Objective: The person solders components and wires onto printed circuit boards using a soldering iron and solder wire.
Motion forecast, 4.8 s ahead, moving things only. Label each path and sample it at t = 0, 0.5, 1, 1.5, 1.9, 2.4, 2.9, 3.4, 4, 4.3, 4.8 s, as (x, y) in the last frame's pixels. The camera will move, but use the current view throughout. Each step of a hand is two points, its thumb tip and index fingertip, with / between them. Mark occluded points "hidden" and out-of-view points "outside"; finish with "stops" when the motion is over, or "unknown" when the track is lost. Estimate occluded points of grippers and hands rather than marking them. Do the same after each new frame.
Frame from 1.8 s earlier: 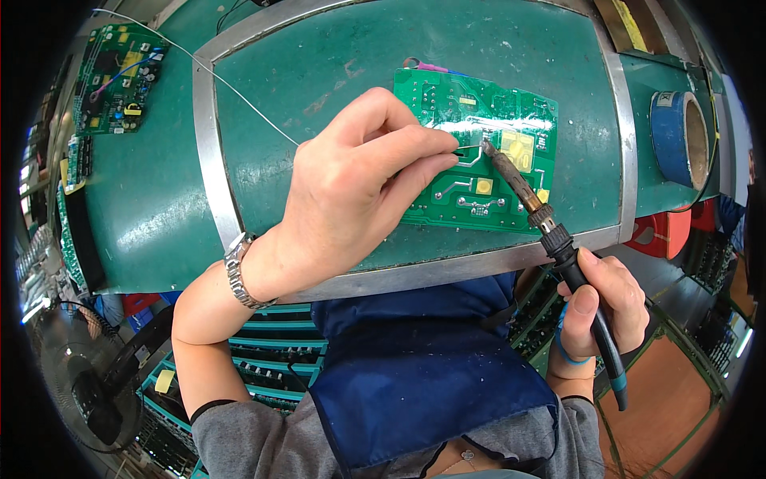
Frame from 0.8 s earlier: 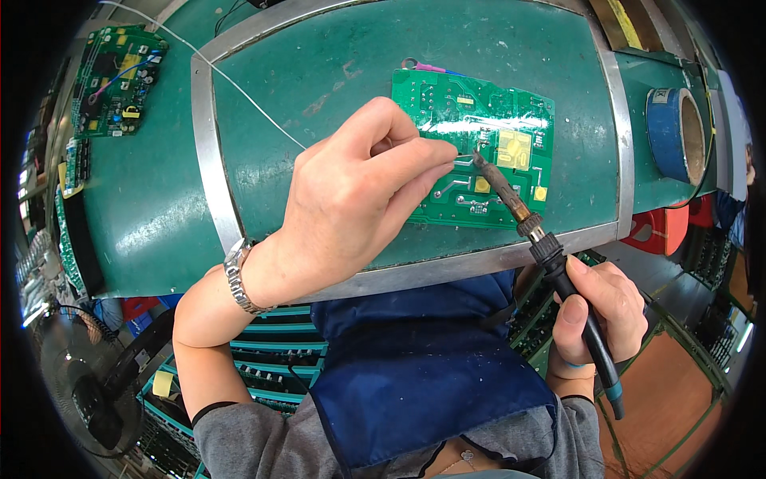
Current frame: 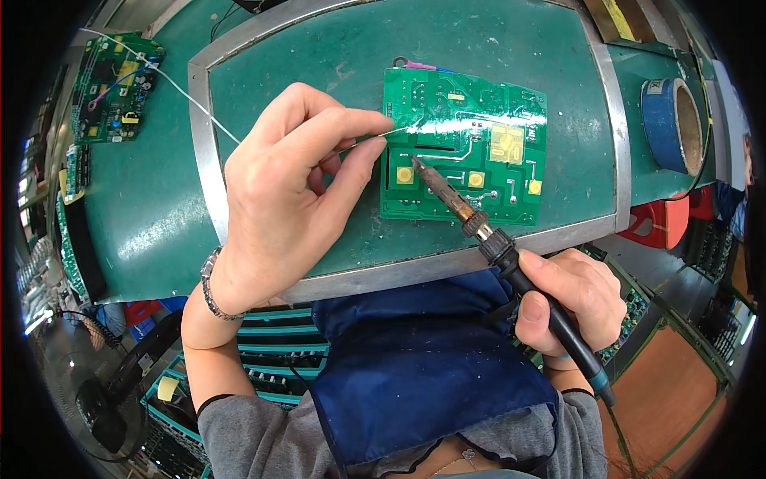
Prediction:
soldering iron: (503, 255) (547, 269) (520, 275) (518, 284) (532, 294) (532, 285) (532, 296) (535, 287) (536, 290) (541, 286) (549, 287)
solder wire: (221, 127) (255, 142) (255, 145) (245, 143) (244, 144) (271, 148) (260, 146) (280, 143) (275, 143) (284, 140) (301, 140)
left hand: (370, 145)/(383, 126) (402, 191)/(424, 175) (399, 194)/(417, 177) (391, 187)/(408, 172) (390, 192)/(411, 175) (412, 209)/(435, 192) (399, 197)/(421, 184) (411, 212)/(437, 197) (406, 210)/(434, 197) (409, 211)/(437, 196) (417, 221)/(457, 202)
right hand: (518, 284)/(531, 254) (563, 305)/(575, 271) (533, 307)/(546, 279) (528, 316)/(540, 288) (543, 328)/(559, 301) (542, 315)/(558, 289) (546, 328)/(560, 303) (544, 317)/(558, 293) (543, 320)/(557, 295) (549, 319)/(564, 293) (559, 317)/(572, 289)

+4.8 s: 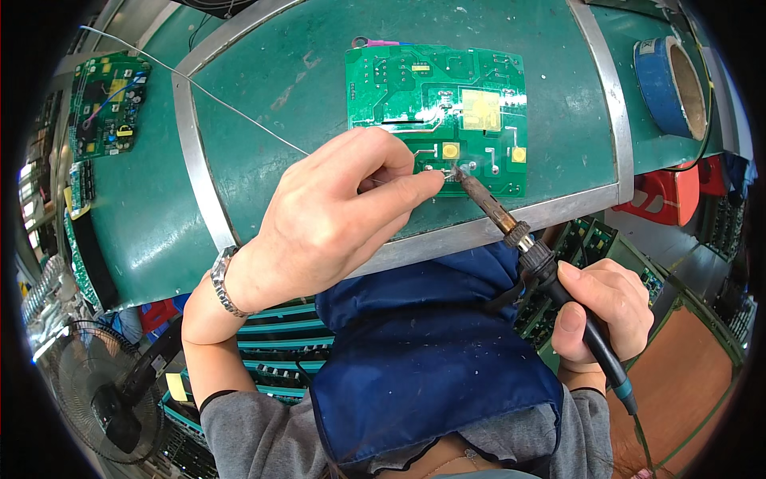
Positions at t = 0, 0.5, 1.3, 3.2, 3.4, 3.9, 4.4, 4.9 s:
soldering iron: (541, 265) (546, 263) (553, 258) (579, 259) (572, 264) (605, 240) (593, 238) (606, 278)
solder wire: (269, 132) (279, 123) (256, 149) (279, 124) (243, 152) (263, 118) (281, 115) (273, 131)
left hand: (395, 201)/(433, 178) (398, 196)/(443, 177) (412, 204)/(445, 184) (425, 189)/(468, 171) (422, 214)/(459, 196) (465, 170)/(484, 157) (462, 157)/(489, 142) (457, 197)/(481, 184)
right hand: (554, 298)/(568, 266) (562, 297)/(577, 264) (566, 296)/(581, 264) (597, 290)/(603, 262) (587, 299)/(600, 269) (627, 285)/(633, 247) (609, 270)/(617, 238) (627, 314)/(630, 279)

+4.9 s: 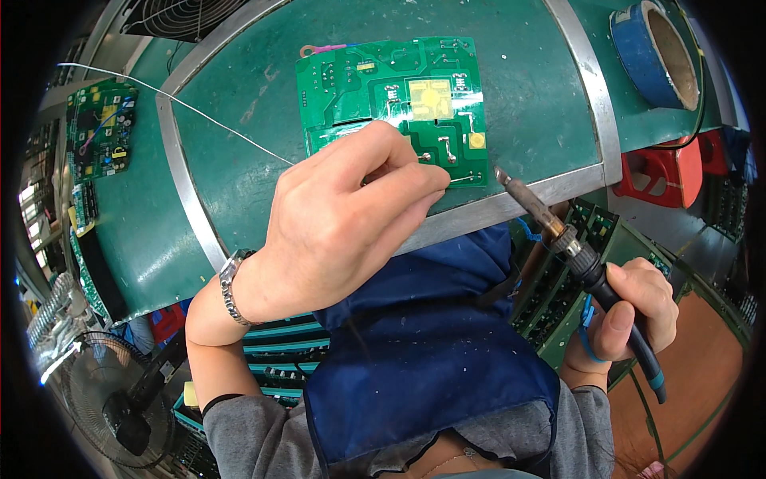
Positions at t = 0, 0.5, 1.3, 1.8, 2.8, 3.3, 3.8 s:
soldering iron: (585, 266) (559, 272) (586, 256) (581, 248) (703, 166) (619, 126) (574, 99)
solder wire: (251, 143) (252, 147) (258, 149) (264, 148) (191, 115) stops
green circuit board with yellow pads: (393, 111) (393, 111) (393, 111) (393, 111) (393, 111) (361, 131) hidden
left hand: (415, 190)/(436, 175) (416, 202)/(438, 184) (417, 196)/(437, 179) (421, 195)/(443, 175) (301, 68)/(305, 52) (266, 74)/(284, 75) unknown
right hand: (609, 306)/(615, 267) (576, 307)/(589, 271) (625, 284)/(619, 251) (615, 271)/(611, 241) (712, 186)/(710, 163) (654, 154)/(638, 120) (616, 121)/(593, 94)

